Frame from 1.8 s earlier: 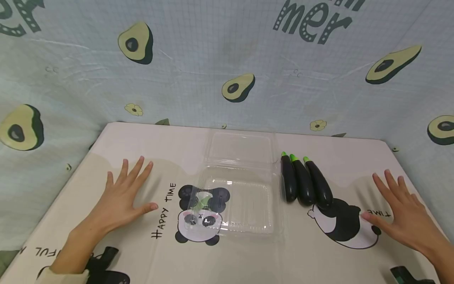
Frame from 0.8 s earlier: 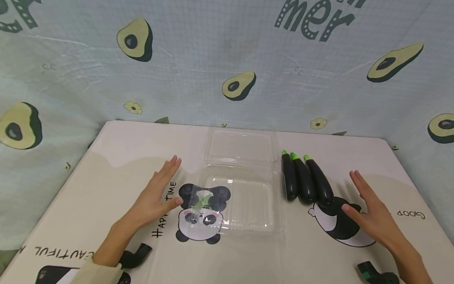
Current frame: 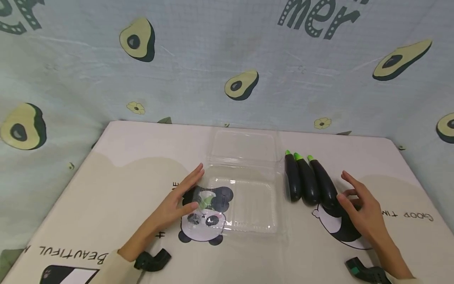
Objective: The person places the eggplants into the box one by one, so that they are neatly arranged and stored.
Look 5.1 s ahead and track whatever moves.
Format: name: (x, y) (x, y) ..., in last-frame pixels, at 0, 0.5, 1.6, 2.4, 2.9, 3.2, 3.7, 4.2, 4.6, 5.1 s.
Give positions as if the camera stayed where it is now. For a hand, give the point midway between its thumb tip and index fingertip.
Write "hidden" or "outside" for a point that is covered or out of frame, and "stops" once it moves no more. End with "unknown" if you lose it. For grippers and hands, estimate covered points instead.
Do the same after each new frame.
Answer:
dark purple eggplant with green stem: (323, 181) (323, 181) (324, 182) (327, 175) (331, 170) (330, 168) (317, 162) (289, 163) (276, 165) (265, 170)
right hand: (338, 185) (331, 188) (324, 189) (332, 186) (337, 184) (336, 182) (325, 174) (300, 173) (287, 173) (273, 177)

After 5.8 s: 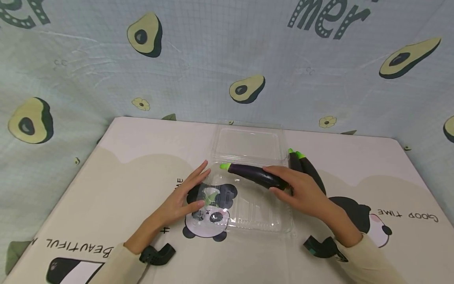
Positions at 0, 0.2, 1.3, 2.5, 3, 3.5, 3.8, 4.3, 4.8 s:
dark purple eggplant with green stem: (256, 174) (255, 174) (249, 179) (248, 179) (248, 179) (248, 179) (248, 180) stops
right hand: (266, 180) (264, 181) (256, 184) (259, 182) (259, 182) (259, 183) (260, 182) (265, 180) (282, 175)

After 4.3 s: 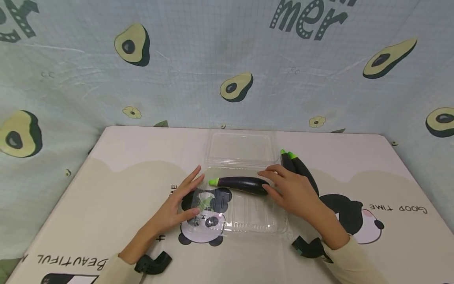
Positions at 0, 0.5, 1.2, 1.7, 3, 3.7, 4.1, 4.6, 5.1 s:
right hand: (258, 181) (275, 175) (304, 173) (309, 177) (302, 182) (303, 181) (305, 181) (308, 178) (311, 176)

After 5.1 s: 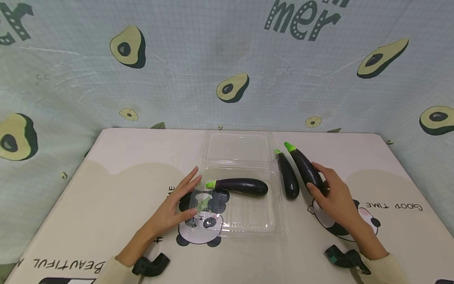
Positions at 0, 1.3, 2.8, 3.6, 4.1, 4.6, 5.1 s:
dark purple eggplant with green stem: (306, 169) (295, 164) (257, 176) (243, 190) (241, 196) stops
right hand: (307, 175) (298, 172) (262, 182) (248, 195) (245, 201) stops

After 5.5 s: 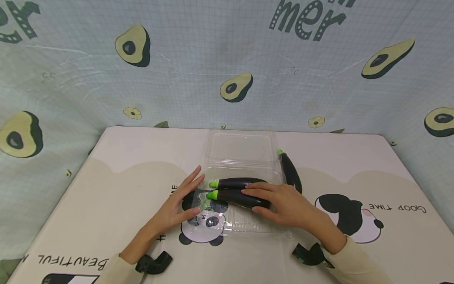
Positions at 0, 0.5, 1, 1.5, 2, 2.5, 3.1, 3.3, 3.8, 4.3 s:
right hand: (245, 201) (245, 202) (244, 201) (245, 201) (245, 203) (245, 201) (248, 198) (253, 191) (266, 183) (277, 178)

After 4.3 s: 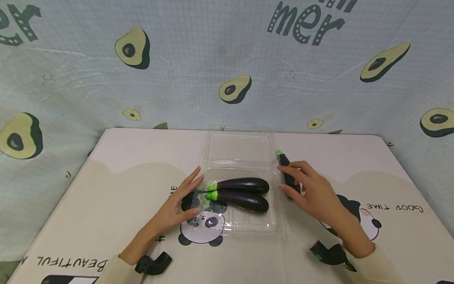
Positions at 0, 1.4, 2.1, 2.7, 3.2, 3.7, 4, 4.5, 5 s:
dark purple eggplant with green stem: (289, 176) (289, 176) (289, 173) (288, 172) (291, 170) (295, 167) (298, 163) (298, 161) (297, 159)
right hand: (276, 178) (291, 177) (287, 180) (289, 180) (292, 178) (297, 175) (300, 173) stops

